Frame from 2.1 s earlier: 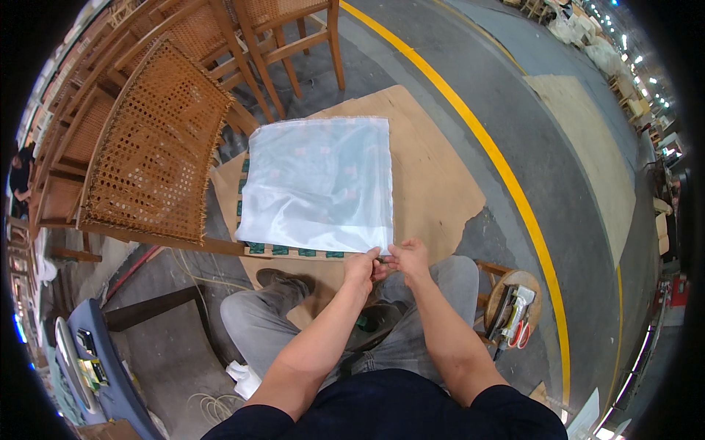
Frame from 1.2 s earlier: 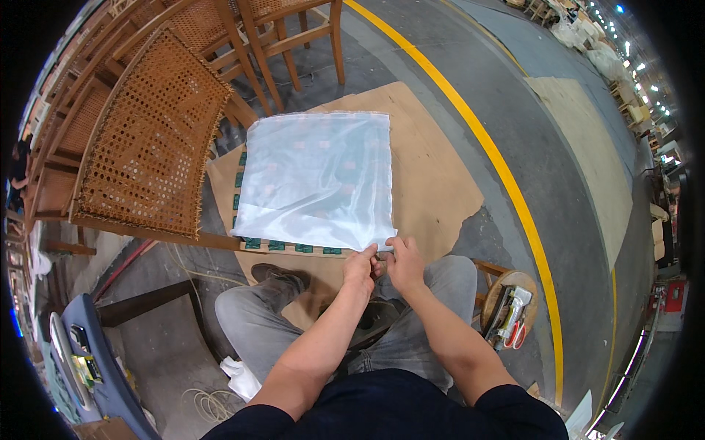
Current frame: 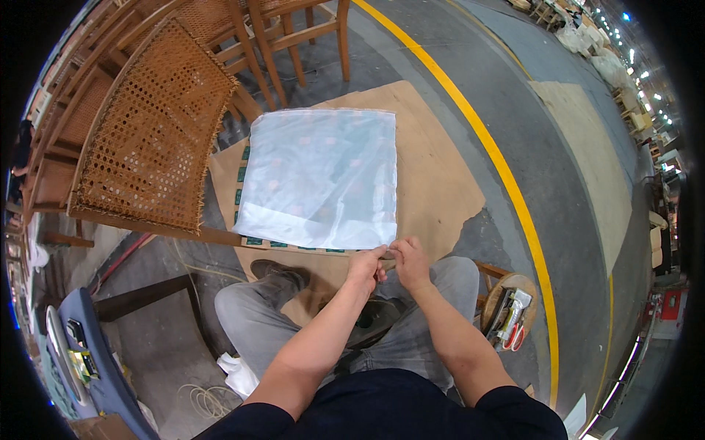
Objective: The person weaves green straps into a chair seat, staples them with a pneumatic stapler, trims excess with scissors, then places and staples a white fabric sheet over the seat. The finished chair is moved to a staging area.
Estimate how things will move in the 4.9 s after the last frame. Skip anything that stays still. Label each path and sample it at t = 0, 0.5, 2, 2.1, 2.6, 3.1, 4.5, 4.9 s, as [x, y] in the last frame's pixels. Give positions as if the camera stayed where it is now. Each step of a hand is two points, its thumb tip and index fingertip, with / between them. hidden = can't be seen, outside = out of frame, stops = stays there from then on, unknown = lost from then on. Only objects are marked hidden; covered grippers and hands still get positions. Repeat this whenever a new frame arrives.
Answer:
gray pneumatic stapler: [510, 313] [510, 313] [510, 313] [510, 313] [510, 313] [510, 313] [514, 309] [480, 241]
left hand: [386, 242]/[382, 252] [387, 243]/[382, 251] [382, 243]/[379, 252] [371, 238]/[370, 247] [328, 236]/[326, 245] [312, 246]/[319, 257] [378, 277]/[392, 250] [376, 282]/[389, 254]
right hand: [394, 250]/[393, 245] [393, 254]/[396, 242] [394, 256]/[395, 249] [394, 255]/[394, 250] [395, 255]/[396, 252] [394, 255]/[395, 253] [515, 311]/[523, 302] [473, 260]/[475, 227]

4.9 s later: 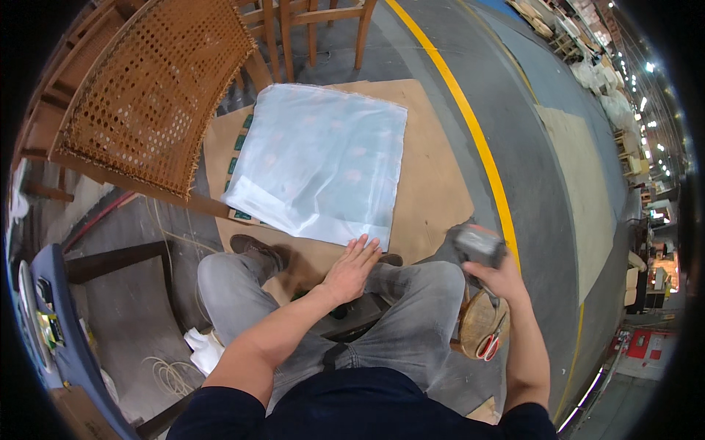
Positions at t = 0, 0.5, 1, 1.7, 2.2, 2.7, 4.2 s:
wooden chair with cane back: [198, 121] [198, 121] [198, 121] [198, 121] [205, 110] [292, 86] [337, 73]
white fabric sheet: [319, 164] [318, 163] [319, 162] [320, 165] [321, 166] [345, 199] [359, 193]
gray pneumatic stapler: [480, 249] [404, 247] [410, 233] [434, 233] [465, 266] [466, 282] [445, 316]
left hand: [363, 274]/[380, 247] [369, 275]/[385, 250] [370, 275]/[386, 250] [325, 248]/[320, 243] [268, 201]/[271, 204] [277, 191]/[281, 197] [307, 229]/[300, 237]
right hand: [467, 267]/[473, 234] [411, 265]/[396, 235] [414, 252]/[403, 223] [434, 249]/[430, 212] [449, 284]/[462, 243] [450, 304]/[464, 262] [433, 328]/[447, 288]

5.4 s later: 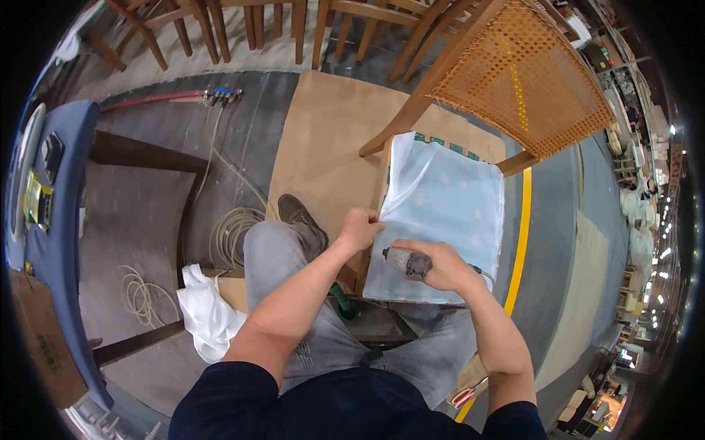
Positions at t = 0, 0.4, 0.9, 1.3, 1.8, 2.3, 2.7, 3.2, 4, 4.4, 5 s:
gray pneumatic stapler: [410, 262] [395, 251] [419, 267] [453, 285] [450, 284] [452, 257] [422, 210] [406, 202] [466, 266] [469, 265] [475, 209]
left hand: [384, 226]/[374, 226] [383, 223]/[375, 220] [399, 194]/[383, 196] [415, 161]/[415, 166] [393, 191]/[377, 193] [388, 188]/[376, 193] [390, 187]/[379, 188] [389, 187]/[382, 186] [406, 143]/[403, 145] [396, 138]/[389, 139] [391, 151]/[388, 155]
right hand: [410, 276]/[396, 244] [397, 265]/[382, 235] [423, 279]/[407, 243] [439, 299]/[449, 262] [438, 298]/[448, 262] [446, 272]/[446, 234] [417, 230]/[410, 195] [404, 222]/[394, 192] [450, 276]/[458, 239] [454, 278]/[466, 244] [464, 226]/[463, 188]

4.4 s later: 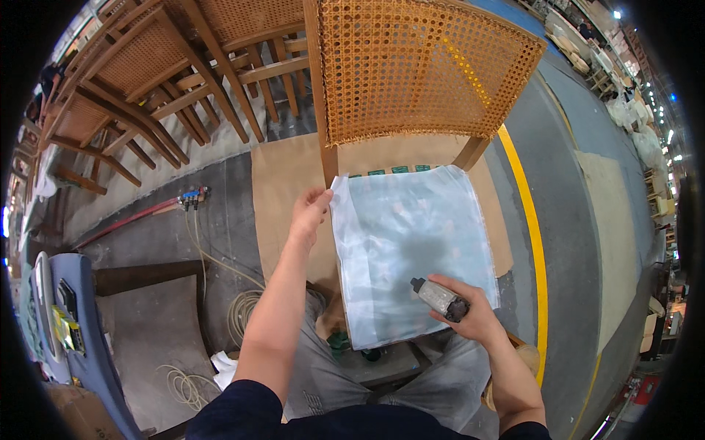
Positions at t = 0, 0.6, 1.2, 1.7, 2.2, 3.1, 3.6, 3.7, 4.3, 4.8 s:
white fabric sheet: [412, 253] [400, 251] [395, 251] [396, 250] [395, 249] [393, 250] [390, 252] [389, 252] [395, 251] [396, 245]
gray pneumatic stapler: [441, 298] [415, 243] [361, 213] [345, 217] [379, 226] [411, 242] stops
left hand: [334, 193]/[331, 195] [338, 205]/[338, 209] [345, 206]/[333, 211] [338, 203]/[332, 207] [335, 204]/[332, 207] [345, 201]/[345, 204] [340, 195]/[336, 192] [340, 195]/[336, 192] [335, 202]/[335, 206] [330, 203]/[328, 206]
right hand: [432, 314]/[432, 276] [419, 262]/[402, 225] [371, 237]/[354, 207] [358, 238]/[339, 212] [378, 245]/[373, 227] [350, 193]/[349, 181] [352, 195]/[345, 183] [352, 200]/[345, 189] [347, 188]/[349, 186] [338, 190]/[341, 187]

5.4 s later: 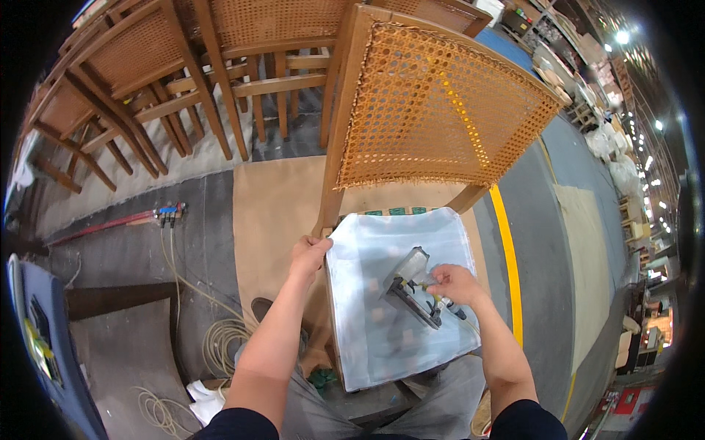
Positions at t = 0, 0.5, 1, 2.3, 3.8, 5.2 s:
white fabric sheet: [402, 295] [404, 293] [404, 296] [392, 307] stops
gray pneumatic stapler: [415, 286] [389, 244] [353, 232] [398, 258] [375, 253] [541, 418]
left hand: [332, 240]/[323, 241] [332, 236]/[333, 236] [334, 234]/[332, 233] [337, 280]/[317, 256] [320, 249]/[289, 235] [312, 262]/[276, 236]
right hand: [425, 286]/[435, 273] [386, 263]/[388, 235] [358, 255]/[349, 227] [391, 274]/[387, 243] [357, 243]/[361, 239] [557, 396]/[549, 394]

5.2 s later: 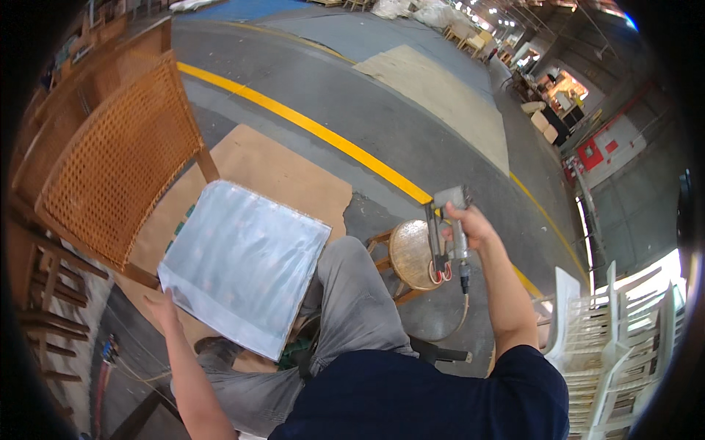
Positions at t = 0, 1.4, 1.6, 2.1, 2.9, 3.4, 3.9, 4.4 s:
wooden chair with cane back: [154, 203] [141, 217] [163, 188] [145, 180] [282, 32] [296, 9] [241, 14] [177, 17]
white fabric sheet: [245, 266] [231, 276] [241, 247] [236, 221] [341, 36] [302, 19] [276, 11] [221, 12]
gray pneumatic stapler: [448, 229] [408, 245] hidden hidden hidden hidden hidden hidden
left hand: [167, 286]/[142, 292] [75, 120]/[68, 143] [94, 96]/[88, 134] [73, 100]/[65, 138] outside/[200, 12] outside outside/[198, 8] [142, 0]/[144, 10]
right hand: [442, 199]/[440, 205] [302, 277]/[294, 297] [315, 267]/[298, 278] [306, 216]/[292, 229] [325, 27]/[314, 42] [310, 2]/[302, 14] outside/[281, 4] outside/[252, 9]

